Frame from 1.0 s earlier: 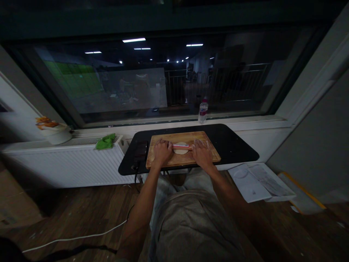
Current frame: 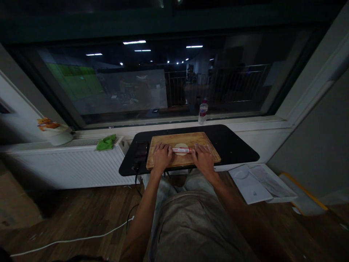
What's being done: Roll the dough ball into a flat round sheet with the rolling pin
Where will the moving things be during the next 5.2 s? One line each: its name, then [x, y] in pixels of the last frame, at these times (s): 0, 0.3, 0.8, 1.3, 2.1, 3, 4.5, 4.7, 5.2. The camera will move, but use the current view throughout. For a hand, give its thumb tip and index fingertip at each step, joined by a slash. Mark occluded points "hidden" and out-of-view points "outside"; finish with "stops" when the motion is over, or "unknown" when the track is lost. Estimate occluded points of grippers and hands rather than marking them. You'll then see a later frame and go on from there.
rolling pin with red and white label: [182, 150] [181, 151] [181, 151] [181, 151] [180, 144] [182, 153] [178, 142] stops
left hand: [170, 147]/[171, 147] [169, 148]/[170, 148] [169, 150]/[170, 149] [169, 150]/[169, 149] [172, 145]/[170, 138] [168, 151]/[168, 148] [170, 138]/[167, 137] [168, 137]/[166, 137] [169, 141]/[167, 140]
right hand: [193, 150]/[193, 144] [193, 150]/[193, 145] [193, 152]/[193, 146] [193, 152]/[192, 146] [190, 137]/[191, 139] [194, 153]/[195, 145] [186, 135]/[187, 134] [187, 137]/[188, 137] [189, 137]/[190, 139]

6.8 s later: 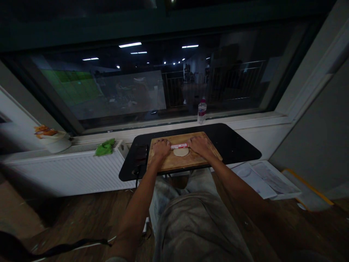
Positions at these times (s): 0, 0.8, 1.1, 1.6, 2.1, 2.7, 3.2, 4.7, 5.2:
rolling pin with red and white label: [179, 146] [180, 148] [179, 148] [179, 151] [179, 152] [182, 153] [180, 151] hidden [179, 145]
left hand: [168, 143]/[167, 144] [169, 148]/[169, 145] [170, 149]/[169, 146] [168, 149]/[168, 149] [168, 150]/[167, 150] [169, 152]/[168, 148] [169, 149]/[168, 144] unknown
right hand: [189, 139]/[192, 143] [189, 141]/[191, 143] [189, 143]/[190, 143] [189, 146]/[189, 143] [191, 149]/[190, 144] [193, 152]/[193, 146] [192, 146]/[192, 143] unknown

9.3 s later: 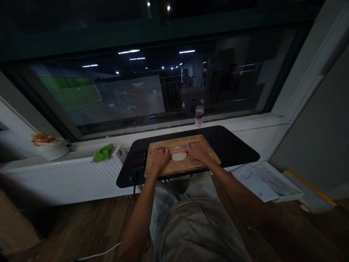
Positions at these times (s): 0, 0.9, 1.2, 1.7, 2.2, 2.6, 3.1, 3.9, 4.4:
left hand: [167, 149]/[166, 152] [167, 154]/[167, 155] [167, 155]/[168, 154] [168, 150]/[168, 151] [168, 147]/[167, 148] [167, 145]/[166, 147] [167, 146]/[166, 149] [167, 152]/[167, 153] [167, 156]/[167, 153]
right hand: [187, 144]/[190, 148] [188, 151]/[189, 147] [189, 152]/[189, 147] [187, 147]/[189, 148] [187, 143]/[189, 145] [187, 141]/[189, 143] [187, 142]/[189, 145] [191, 147]/[192, 150] [192, 152]/[190, 150]

